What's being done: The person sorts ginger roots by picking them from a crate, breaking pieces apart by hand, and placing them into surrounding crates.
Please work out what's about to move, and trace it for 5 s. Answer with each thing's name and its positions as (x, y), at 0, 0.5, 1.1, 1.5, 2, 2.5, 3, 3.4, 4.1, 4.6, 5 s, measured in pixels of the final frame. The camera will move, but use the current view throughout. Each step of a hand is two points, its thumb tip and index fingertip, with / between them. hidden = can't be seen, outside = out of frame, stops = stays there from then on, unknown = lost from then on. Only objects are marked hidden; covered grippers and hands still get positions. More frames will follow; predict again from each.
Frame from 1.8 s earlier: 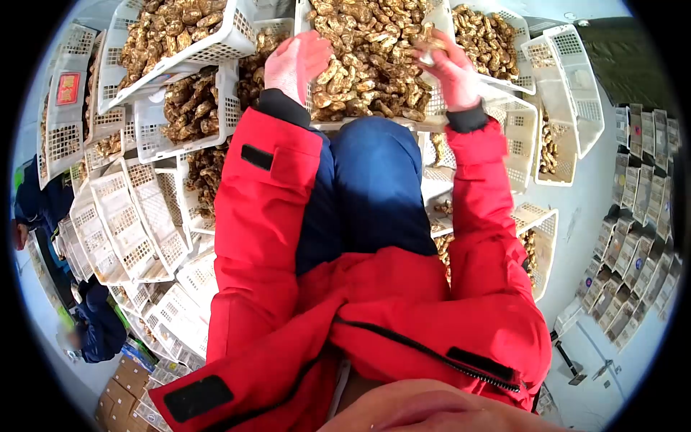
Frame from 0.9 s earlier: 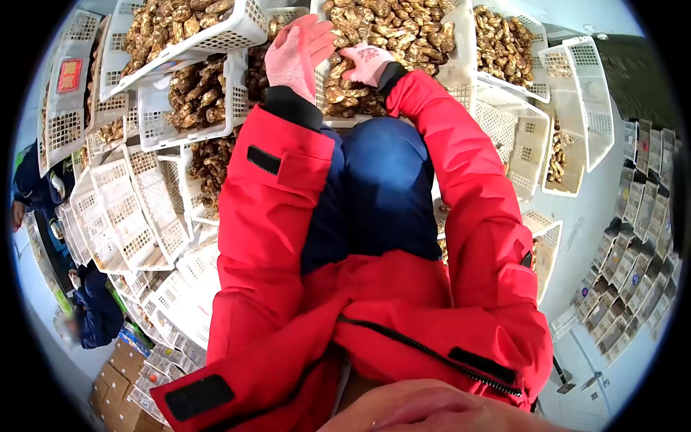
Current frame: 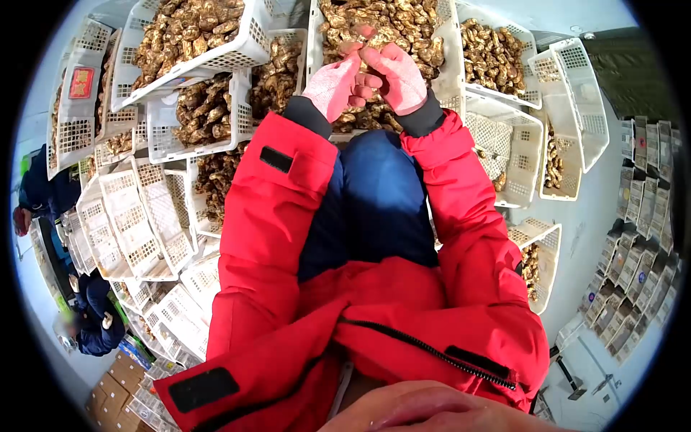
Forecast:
ginger root: (368, 52) (371, 51) (498, 116) hidden hidden hidden hidden hidden hidden hidden hidden
ginger root: hidden hidden hidden hidden (355, 73) (348, 72) (543, 273) hidden hidden hidden hidden
ginger root: hidden hidden hidden hidden hidden hidden hidden (406, 50) (392, 52) (374, 64) (378, 60)
left hand: (354, 57)/(370, 65) (351, 50)/(372, 64) (294, 45)/(312, 41) (287, 45)/(302, 39) (292, 43)/(304, 39) (291, 43)/(305, 39) (289, 47)/(302, 41) (299, 44)/(313, 39) (351, 56)/(358, 47) (353, 70)/(350, 52) (348, 48)/(353, 40)
right hand: (376, 54)/(361, 39) (384, 59)/(386, 58) (497, 116)/(498, 107) (435, 83)/(438, 70) (355, 73)/(351, 66) (353, 74)/(349, 64) (545, 254)/(546, 243) (416, 53)/(407, 39) (423, 52)/(418, 35) (397, 72)/(398, 49) (393, 71)/(401, 48)

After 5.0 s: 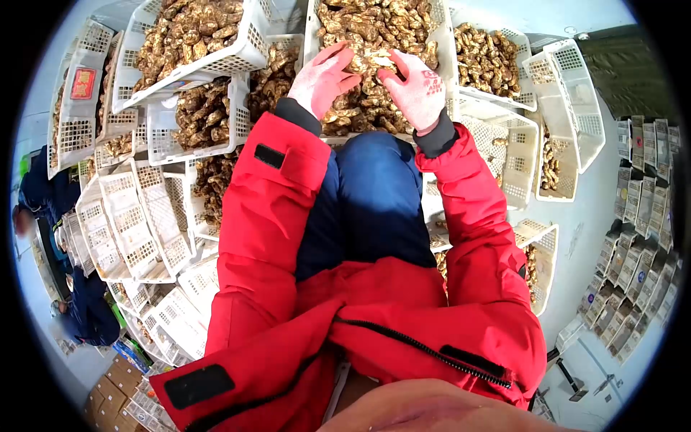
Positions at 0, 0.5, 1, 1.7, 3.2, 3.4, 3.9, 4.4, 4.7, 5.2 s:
ginger root: (370, 64) (370, 63) (354, 57) (363, 63) (364, 78) (397, 74) hidden hidden hidden hidden
large ginger root: hidden hidden hidden hidden hidden hidden (429, 55) (406, 63) (378, 54) (383, 56)
left hand: (342, 52)/(346, 45) (338, 48)/(342, 50) (339, 55)/(338, 43) (336, 51)/(337, 43) (356, 63)/(358, 49) (348, 59)/(353, 49) (339, 51)/(348, 50) (373, 72)/(377, 63) (367, 71)/(361, 61) (367, 70)/(363, 62)
right hand: (384, 73)/(393, 51) (387, 75)/(391, 49) (369, 78)/(372, 55) (370, 80)/(379, 62) (374, 86)/(365, 90) (412, 91)/(405, 88) (434, 68)/(438, 57) (428, 51)/(411, 38) (418, 41)/(402, 36) (433, 69)/(421, 67)

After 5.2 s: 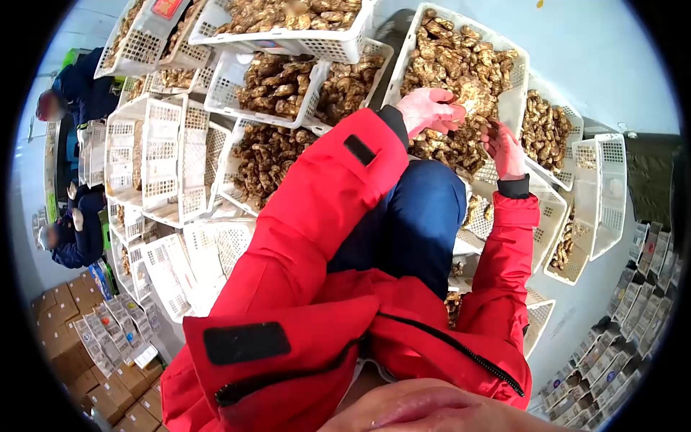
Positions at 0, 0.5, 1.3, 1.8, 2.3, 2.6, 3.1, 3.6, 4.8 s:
ginger root: hidden hidden (481, 100) (455, 103) hidden hidden hidden hidden hidden
ginger root: hidden hidden hidden hidden hidden (485, 106) (471, 112) (463, 106) hidden
left hand: (459, 108)/(452, 98) (293, 59)/(319, 56) (440, 93)/(445, 104) (445, 102)/(445, 91) (412, 72)/(419, 74) (419, 75)/(429, 77) (445, 105)/(451, 113) (447, 110)/(446, 102) (429, 83)/(436, 85)
right hand: (504, 127)/(493, 121) (517, 133)/(507, 126) (499, 102)/(497, 89) (465, 121)/(467, 95) (485, 57)/(480, 46) (483, 114)/(482, 112) (494, 108)/(489, 86) (476, 109)/(480, 81) (491, 99)/(491, 87)

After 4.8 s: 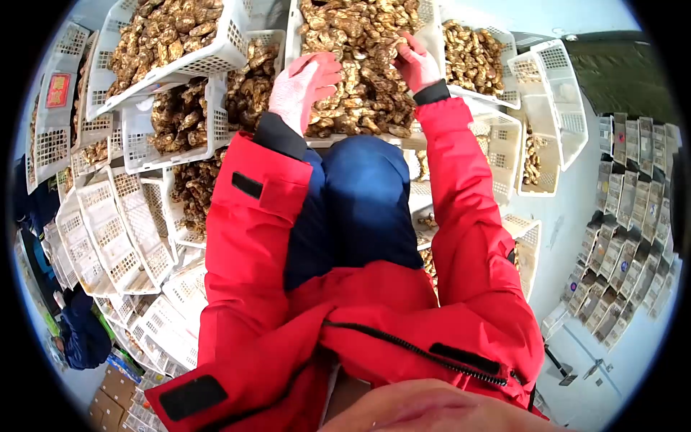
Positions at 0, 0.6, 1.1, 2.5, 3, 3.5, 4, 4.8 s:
ginger root: hidden hidden hidden (373, 61) (376, 43) (325, 63) hidden hidden
left hand: (318, 59)/(329, 57) (321, 64)/(332, 63) (322, 59)/(333, 59) (209, 75)/(226, 63) (360, 82)/(363, 76) (304, 70)/(310, 63) (299, 57)/(313, 54) (256, 104)/(251, 97)
right hand: (401, 46)/(399, 33) outside (375, 59)/(358, 50) (372, 70)/(377, 55) (406, 44)/(396, 27) (387, 68)/(380, 60) (388, 72)/(382, 69) (393, 49)/(386, 49)

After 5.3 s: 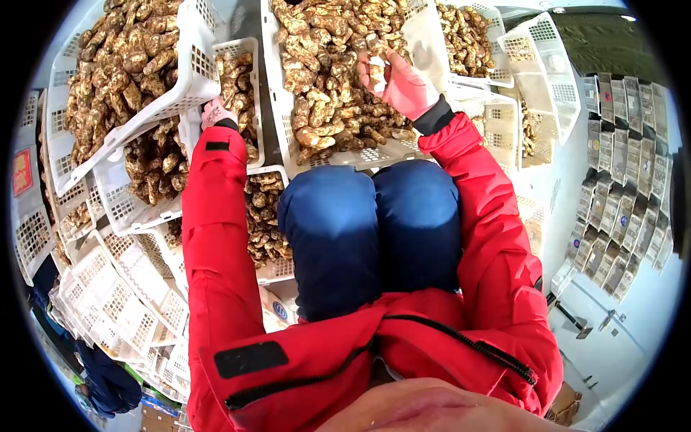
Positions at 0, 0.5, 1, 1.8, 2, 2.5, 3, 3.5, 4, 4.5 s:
ginger root: (376, 65) (475, 139) hidden hidden hidden hidden hidden hidden hidden hidden
large ginger root: hidden hidden (236, 114) (410, 101) (398, 82) (187, 177) hidden hidden hidden hidden
ginger root: hidden hidden hidden hidden hidden hidden hidden hidden (379, 91) (401, 85)
left hand: (230, 108)/(218, 98) (233, 107)/(218, 104) (227, 144)/(224, 128) (431, 122)/(425, 94) (408, 108)/(395, 83) (174, 181)/(191, 160) (337, 93)/(362, 74) (347, 86)/(354, 71) (335, 82)/(340, 68) (401, 105)/(390, 105)
right hand: (399, 53)/(375, 49) (478, 130)/(479, 128) (390, 76)/(377, 65) (476, 121)/(474, 92) (466, 110)/(463, 82) (412, 85)/(404, 74) (387, 102)/(381, 82) (383, 94)/(375, 75) (386, 110)/(379, 96) (421, 78)/(404, 48)

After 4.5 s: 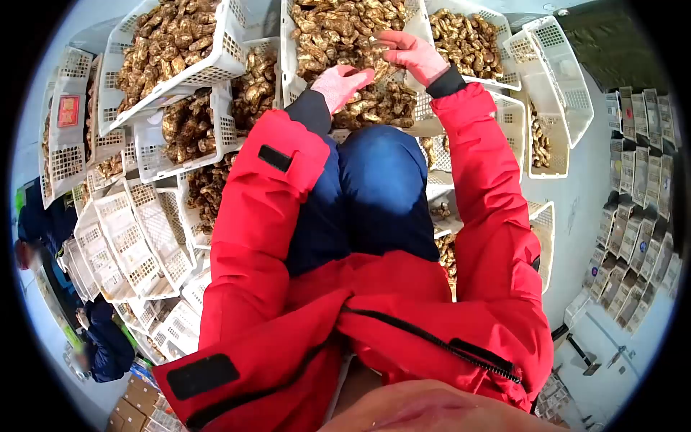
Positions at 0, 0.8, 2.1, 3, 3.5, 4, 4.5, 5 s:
ginger root: (373, 63) (242, 117) hidden hidden hidden hidden hidden hidden
ginger root: hidden hidden (374, 45) (383, 50) (487, 125) hidden hidden hidden
left hand: (369, 76)/(366, 80) (239, 104)/(244, 99) (352, 70)/(359, 67) (357, 74)/(365, 70) (347, 67)/(358, 65) (324, 57)/(335, 54) (355, 65)/(363, 68) (348, 63)/(356, 59)
right hand: (387, 56)/(377, 36) (379, 81)/(382, 74) (378, 62)/(383, 66) (381, 66)/(381, 63) (479, 133)/(483, 125) (383, 82)/(388, 76) (405, 50)/(385, 33) (397, 55)/(388, 34)

